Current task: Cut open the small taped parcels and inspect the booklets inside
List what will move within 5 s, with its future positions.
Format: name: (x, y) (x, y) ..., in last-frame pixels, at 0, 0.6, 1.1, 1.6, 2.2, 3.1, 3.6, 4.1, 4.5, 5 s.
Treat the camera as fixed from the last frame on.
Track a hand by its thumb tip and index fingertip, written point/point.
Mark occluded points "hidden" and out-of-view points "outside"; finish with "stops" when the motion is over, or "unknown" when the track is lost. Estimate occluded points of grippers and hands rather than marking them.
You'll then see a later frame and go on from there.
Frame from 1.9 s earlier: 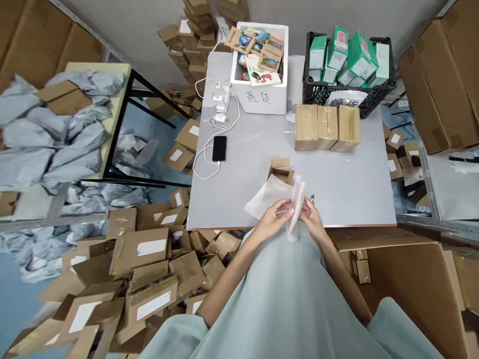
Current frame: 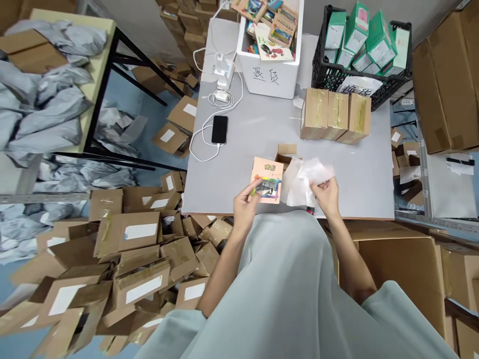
peach illustrated booklet: (267, 181) (252, 186) (255, 182) (265, 181) (290, 181) (289, 192) (294, 188) (298, 186) (297, 188) (290, 179)
translucent white wrapping sleeve: (305, 181) (288, 162) (283, 166) hidden hidden hidden hidden (289, 174) stops
left hand: (262, 191)/(262, 180) (248, 196)/(249, 186) (250, 192)/(250, 181) (258, 189)/(257, 177) (288, 192)/(278, 171) (283, 188)/(293, 185) (286, 191)/(287, 186) (292, 193)/(295, 186) (287, 193)/(283, 188) (286, 192)/(284, 193)
right hand: (308, 180)/(314, 172) (276, 177)/(278, 177) (284, 172)/(283, 168) (279, 174)/(275, 177) (305, 188)/(295, 177) (302, 196)/(301, 191) (301, 196)/(301, 197) (288, 202)/(290, 185) (308, 195)/(300, 192) (305, 197)/(302, 183)

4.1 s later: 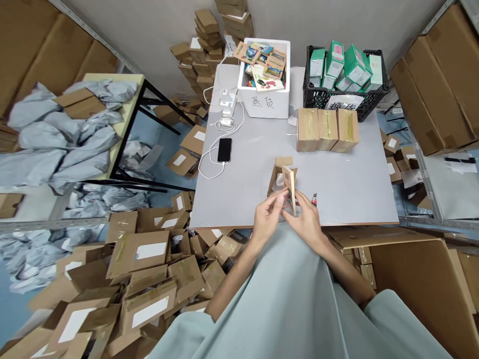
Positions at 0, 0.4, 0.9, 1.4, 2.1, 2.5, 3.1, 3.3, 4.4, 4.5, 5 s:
peach illustrated booklet: (291, 189) (290, 192) (283, 184) (295, 188) (288, 185) (293, 189) (292, 194) (287, 187) (304, 193) stops
left hand: (284, 195)/(289, 190) (281, 196)/(279, 194) (280, 195)/(279, 198) (282, 197)/(275, 185) (279, 198)/(283, 195) (284, 203)/(283, 190) (284, 199)/(276, 212) (280, 197)/(281, 201) (278, 198)/(281, 201) (280, 198)/(280, 201) (280, 199)/(273, 203)
right hand: (283, 205)/(285, 190) (300, 196)/(295, 196) (297, 198)/(295, 187) (301, 192)/(294, 188) (286, 203)/(289, 186) (301, 193)/(294, 192) (302, 195)/(294, 191) (300, 197)/(302, 184) (311, 193)/(305, 192) (311, 193)/(304, 192) (309, 195)/(302, 194)

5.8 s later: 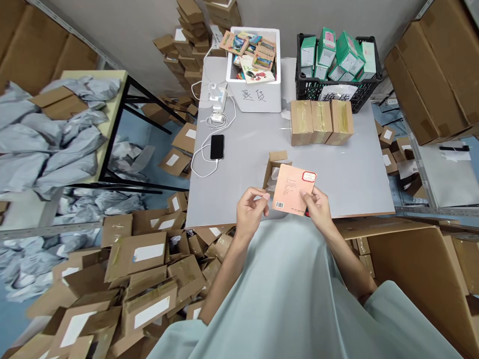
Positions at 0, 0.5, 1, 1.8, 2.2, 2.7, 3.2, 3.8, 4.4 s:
peach illustrated booklet: (294, 190) (293, 190) (292, 189) (283, 185) (292, 184) (287, 190) (280, 183) (285, 188) (280, 185)
left hand: (271, 193)/(264, 200) (270, 193)/(263, 199) (271, 192)/(264, 198) (275, 192)/(275, 198) (287, 202)/(290, 198) (278, 194)/(278, 198) (274, 190)/(272, 194) (273, 195)/(269, 185) (270, 192)/(272, 195)
right hand: (301, 190)/(295, 187) (298, 190)/(295, 189) (299, 188)/(293, 187) (298, 188)/(298, 178) (284, 194)/(283, 196) (298, 189)/(292, 193) (300, 187)/(297, 180) (290, 190)/(287, 190) (293, 186)/(295, 176)

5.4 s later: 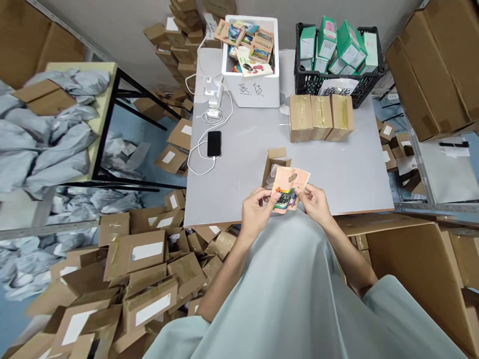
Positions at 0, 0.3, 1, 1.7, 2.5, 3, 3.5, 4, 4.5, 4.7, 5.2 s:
peach illustrated booklet: (289, 189) (284, 186) (287, 188) (283, 179) (285, 188) (279, 198) (289, 186) (283, 186) (280, 180) (272, 156) (263, 43)
left hand: (280, 192)/(277, 198) (273, 187)/(271, 192) (273, 191)/(270, 185) (271, 190)/(273, 190) (275, 192)/(273, 193) (267, 191)/(271, 191) (283, 196)/(284, 193) (270, 180)/(270, 180) (265, 176)/(269, 169) (255, 149)/(257, 143) (234, 123)/(232, 126)
right hand: (294, 190)/(287, 189) (296, 188)/(291, 182) (286, 191)/(287, 190) (282, 193)/(283, 181) (295, 186)/(287, 187) (296, 197)/(285, 198) (287, 188)/(284, 185) (290, 183)/(289, 180) (286, 174)/(284, 168) (276, 150)/(274, 145) (280, 119)/(282, 122)

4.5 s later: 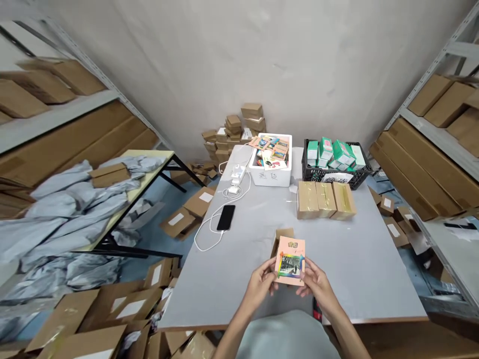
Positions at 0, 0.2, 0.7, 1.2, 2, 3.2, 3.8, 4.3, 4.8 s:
peach illustrated booklet: (290, 260) (283, 231) (284, 148) stops
translucent white wrapping sleeve: (285, 273) (285, 273) (285, 273) (276, 270) outside hidden hidden hidden hidden
small open cardboard box: (283, 240) (283, 240) (283, 240) (280, 259) outside hidden hidden hidden hidden
left hand: (279, 271)/(281, 257) (272, 241)/(273, 230) (256, 213)/(253, 212) (272, 266)/(271, 267) outside unknown
right hand: (300, 270)/(297, 257) (292, 244)/(289, 233) (295, 209)/(296, 208) (287, 274)/(283, 269) outside/(140, 353) outside/(181, 347) (328, 271)/(325, 262) (335, 213)/(347, 207) (337, 208)/(348, 204)

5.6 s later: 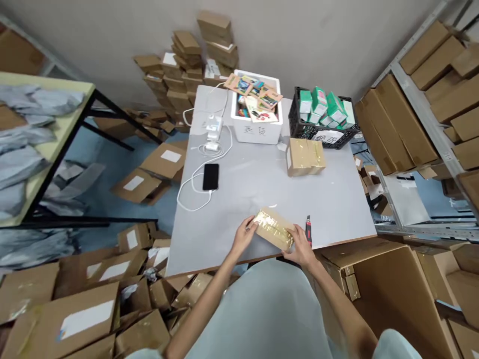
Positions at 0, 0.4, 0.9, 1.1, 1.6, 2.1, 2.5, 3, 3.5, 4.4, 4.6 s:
small taped cardboard parcel: (273, 229) (267, 230) (268, 229) (267, 232) (254, 233) (268, 231) (275, 229) (274, 217) (275, 223) (274, 222) (275, 226)
left hand: (259, 221)/(257, 217) (251, 241)/(248, 232) (259, 239)/(251, 228) (260, 240)/(251, 227) (245, 253)/(234, 238) (257, 247)/(248, 233) (260, 233)/(256, 226) (261, 237)/(257, 229) (256, 231)/(250, 221) (245, 232)/(252, 229) (245, 229)/(251, 226)
right hand: (286, 252)/(286, 229) (286, 240)/(279, 222) unknown

